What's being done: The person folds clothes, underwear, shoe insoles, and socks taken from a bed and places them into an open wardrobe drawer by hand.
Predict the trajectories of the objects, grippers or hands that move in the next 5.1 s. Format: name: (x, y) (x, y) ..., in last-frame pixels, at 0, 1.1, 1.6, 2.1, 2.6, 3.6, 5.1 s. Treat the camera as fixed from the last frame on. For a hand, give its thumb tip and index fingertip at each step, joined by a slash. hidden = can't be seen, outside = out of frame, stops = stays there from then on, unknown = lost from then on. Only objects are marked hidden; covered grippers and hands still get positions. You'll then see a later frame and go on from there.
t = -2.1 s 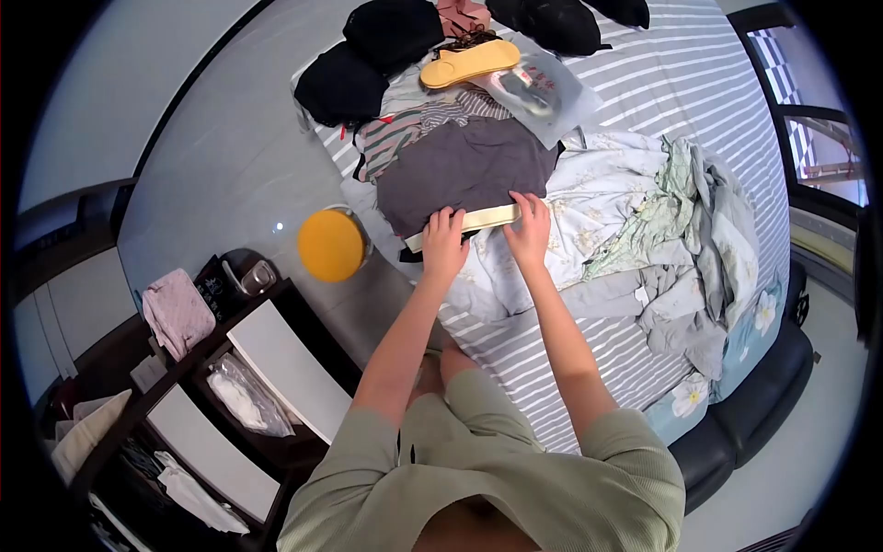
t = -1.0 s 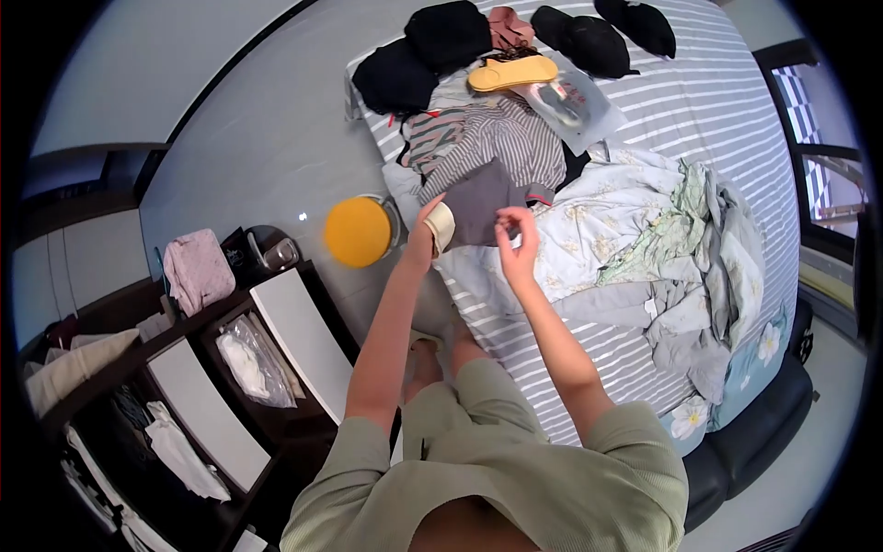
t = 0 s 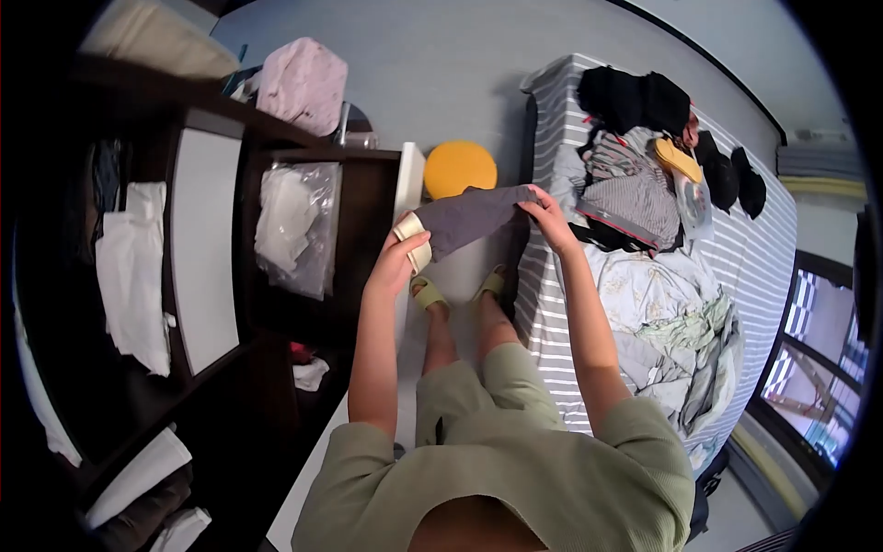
dark gray underwear with cream waistband: (466, 221) (362, 231) (368, 219) (368, 219) hidden hidden hidden
left hand: (425, 232)/(417, 208) (346, 284)/(344, 276) (364, 245)/(360, 231) (492, 222)/(493, 210) (596, 239)/(598, 227) (626, 232)/(634, 217) (635, 199)/(628, 182)
right hand: (520, 205)/(515, 194) (364, 197)/(354, 181) (427, 202)/(422, 181) (544, 216)/(546, 198) (624, 246)/(630, 233) (663, 245)/(668, 243) (641, 223)/(642, 214)

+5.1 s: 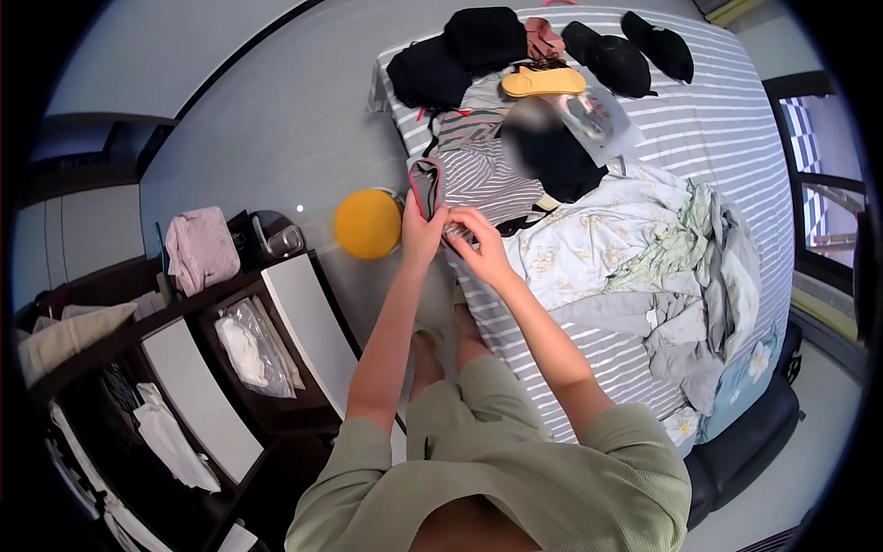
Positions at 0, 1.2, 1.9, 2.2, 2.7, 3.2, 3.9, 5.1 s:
gray underwear with thin white stripes and red trim: (476, 186) (281, 337) (282, 343) (275, 330) stops
black underwear with cream waistband: (559, 163) (559, 163) (559, 163) (559, 163) (559, 163) (559, 163) (559, 163) (536, 162)
left hand: (445, 203)/(433, 188) (226, 371)/(229, 360) (303, 395)/(312, 389) (293, 386)/(284, 379) (287, 354)/(277, 342) (341, 310)/(339, 297) (472, 257)/(476, 248) (529, 190)/(531, 175)
right hand: (454, 235)/(451, 222) (305, 289)/(303, 283) (257, 310)/(249, 302) (263, 316)/(252, 311) (303, 307)/(294, 297) (391, 279)/(384, 262) (514, 237)/(516, 221) (587, 181)/(585, 163)

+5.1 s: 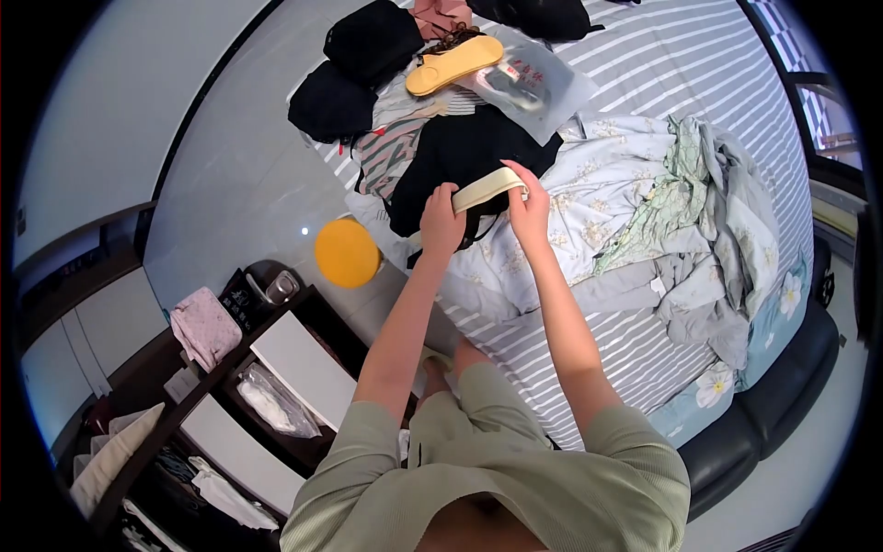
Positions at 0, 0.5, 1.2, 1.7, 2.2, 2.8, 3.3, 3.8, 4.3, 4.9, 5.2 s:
black underwear with cream waistband: (466, 163) (422, 206) (324, 308) (308, 371) (305, 420) (265, 416) (298, 395) stops
left hand: (458, 206)/(454, 189) (362, 203)/(361, 189) (255, 337)/(271, 321) (249, 402)/(255, 389) (255, 446)/(258, 434) (269, 458)/(267, 447) (311, 433)/(307, 429) (288, 413)/(278, 407) (301, 372)/(288, 361) (385, 304)/(375, 289) (412, 277)/(406, 262)
right hand: (514, 183)/(506, 162) (469, 217)/(458, 204) (349, 268)/(339, 247) (296, 336)/(297, 348) (283, 415)/(291, 411) (237, 424)/(239, 411) (263, 396)/(256, 390) (265, 385)/(253, 378) (313, 337)/(299, 322) (415, 272)/(405, 251) (442, 232)/(438, 212)

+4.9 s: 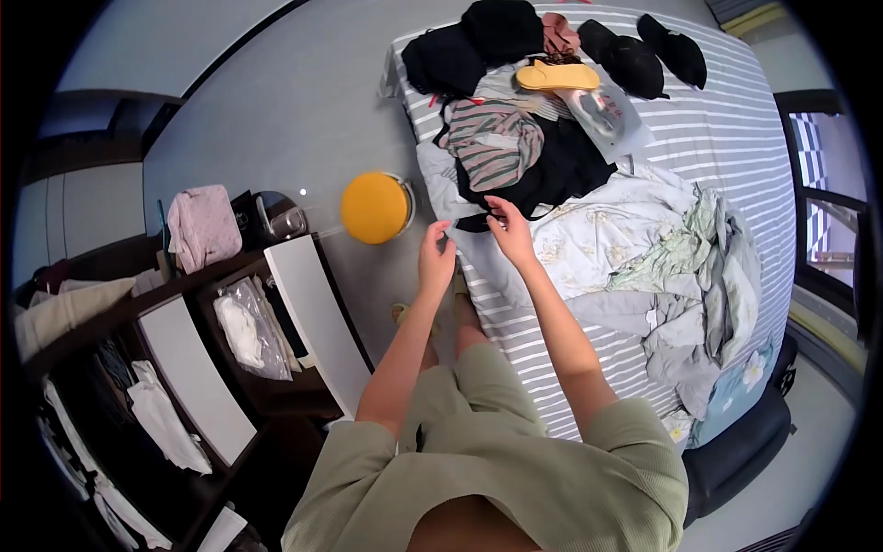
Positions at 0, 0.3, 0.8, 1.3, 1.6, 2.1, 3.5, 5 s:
pink and gray striped underwear: (493, 144) (493, 144) (490, 141) (479, 174) (503, 221) (497, 218) (289, 308) (276, 324)
left hand: (452, 240)/(447, 223) (480, 227)/(478, 211) (488, 196)/(487, 186) (480, 174)/(471, 171) (508, 232)/(505, 223) (478, 222)/(484, 201) (260, 318)/(270, 303) (300, 366)/(283, 361)
right hand: (490, 220)/(489, 198) (516, 199)/(518, 181) (513, 162)/(511, 156) (505, 257)/(499, 253) (524, 216)/(519, 217) (506, 177)/(494, 170) (266, 333)/(267, 320) (282, 327)/(265, 322)

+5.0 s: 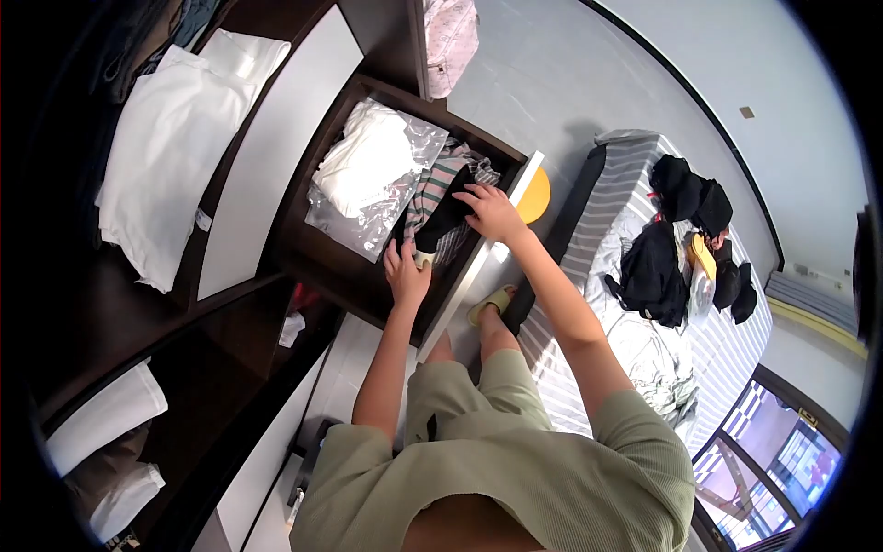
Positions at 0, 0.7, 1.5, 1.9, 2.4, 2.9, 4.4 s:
left hand: (422, 262)/(409, 240) (522, 250)/(529, 235) (641, 303)/(648, 295) (634, 303)/(640, 295) (628, 254)/(624, 254) (645, 248)/(639, 248) (706, 253)/(704, 242)
right hand: (470, 218)/(457, 194) (561, 239)/(561, 220) (639, 304)/(643, 291) (650, 315)/(654, 305) (637, 296)/(638, 286) (642, 292)/(644, 284) (679, 285)/(670, 279)

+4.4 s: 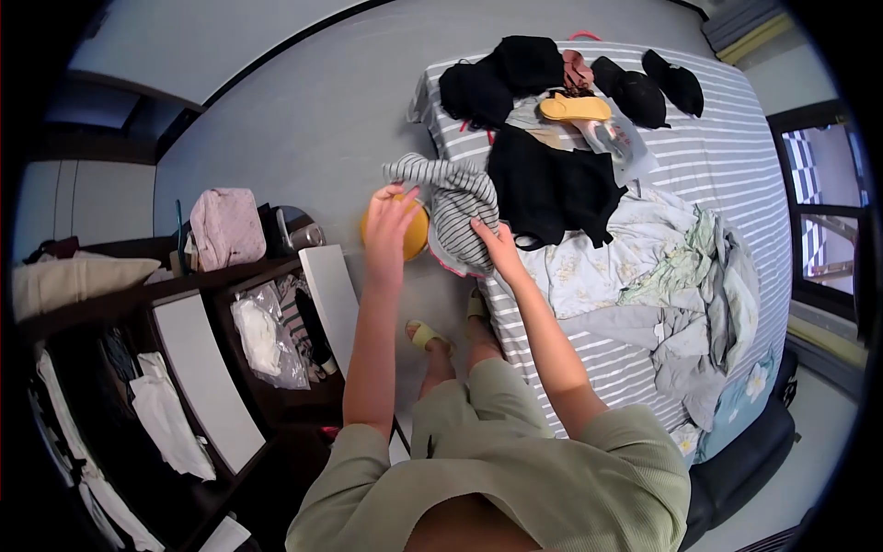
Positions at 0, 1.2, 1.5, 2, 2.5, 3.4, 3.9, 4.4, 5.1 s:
light gray underwear with dark stripes and red trim: (455, 210) (243, 353) (258, 354) (229, 370) (295, 341) (309, 313) (300, 322) stops
left hand: (400, 203)/(402, 186) (224, 362)/(213, 348) (204, 393)/(190, 373) (224, 411)/(224, 412) (323, 383)/(319, 387) (342, 351)/(305, 337) (326, 351)/(300, 345) (339, 314)/(319, 301) (456, 275)/(452, 259)
right hand: (475, 222)/(466, 224) (314, 292)/(313, 284) (283, 312)/(276, 319) (229, 329)/(233, 322) (283, 304)/(275, 288) (314, 341)/(288, 316) (303, 334)/(284, 317) (335, 304)/(327, 291) (468, 261)/(466, 245)

